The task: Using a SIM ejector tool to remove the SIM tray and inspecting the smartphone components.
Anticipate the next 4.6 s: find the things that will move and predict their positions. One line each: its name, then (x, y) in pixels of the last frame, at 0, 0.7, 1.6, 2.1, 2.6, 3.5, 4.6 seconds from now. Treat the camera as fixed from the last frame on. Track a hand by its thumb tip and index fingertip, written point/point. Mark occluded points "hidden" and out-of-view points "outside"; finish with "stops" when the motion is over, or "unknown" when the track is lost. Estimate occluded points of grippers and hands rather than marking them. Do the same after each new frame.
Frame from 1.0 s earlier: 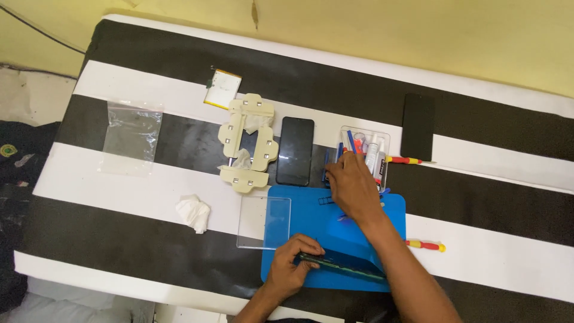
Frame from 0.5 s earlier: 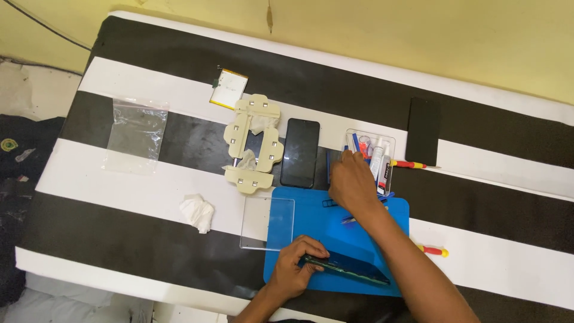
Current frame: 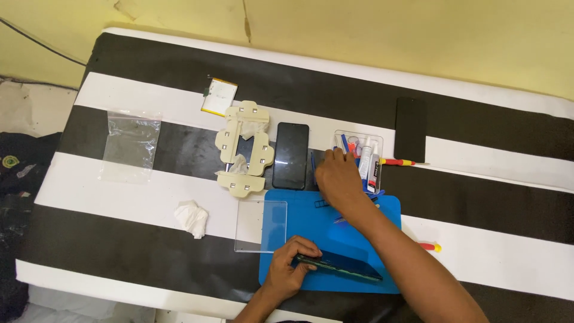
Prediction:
green-edged smartphone: (339, 266) (341, 269) (343, 270) (390, 292) (386, 300) (384, 298) (330, 251)
left hand: (316, 261)/(317, 256) (299, 261)/(315, 264) (310, 250)/(313, 255) (367, 283)/(364, 291) (376, 294)/(370, 297) (370, 289)/(366, 292) (298, 250)/(306, 246)
right hand: (326, 173)/(329, 174) (342, 192)/(341, 191) (337, 204)/(333, 178) (422, 305)/(411, 288) (413, 322)/(407, 290) (408, 315)/(403, 291) (352, 263)/(349, 253)

